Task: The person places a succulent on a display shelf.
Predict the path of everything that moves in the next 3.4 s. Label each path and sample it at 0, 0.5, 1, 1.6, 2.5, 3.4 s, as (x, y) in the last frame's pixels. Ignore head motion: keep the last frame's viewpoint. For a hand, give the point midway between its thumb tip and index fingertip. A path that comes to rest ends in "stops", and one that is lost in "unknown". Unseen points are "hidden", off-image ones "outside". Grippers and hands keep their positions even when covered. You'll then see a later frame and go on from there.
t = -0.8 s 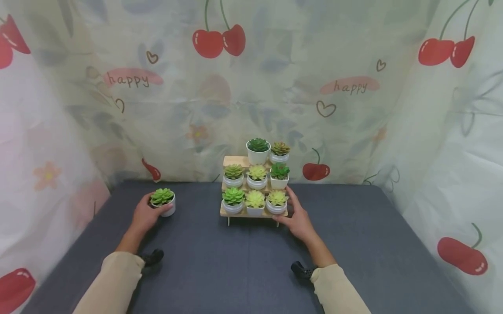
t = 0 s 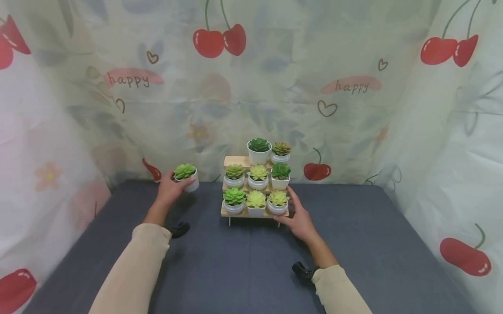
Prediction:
green succulent in round white pot: (186, 177) (198, 159) (215, 154) (225, 150) (235, 149) (235, 149)
left hand: (190, 172) (200, 156) (216, 151) (223, 150) (230, 150) (223, 168)

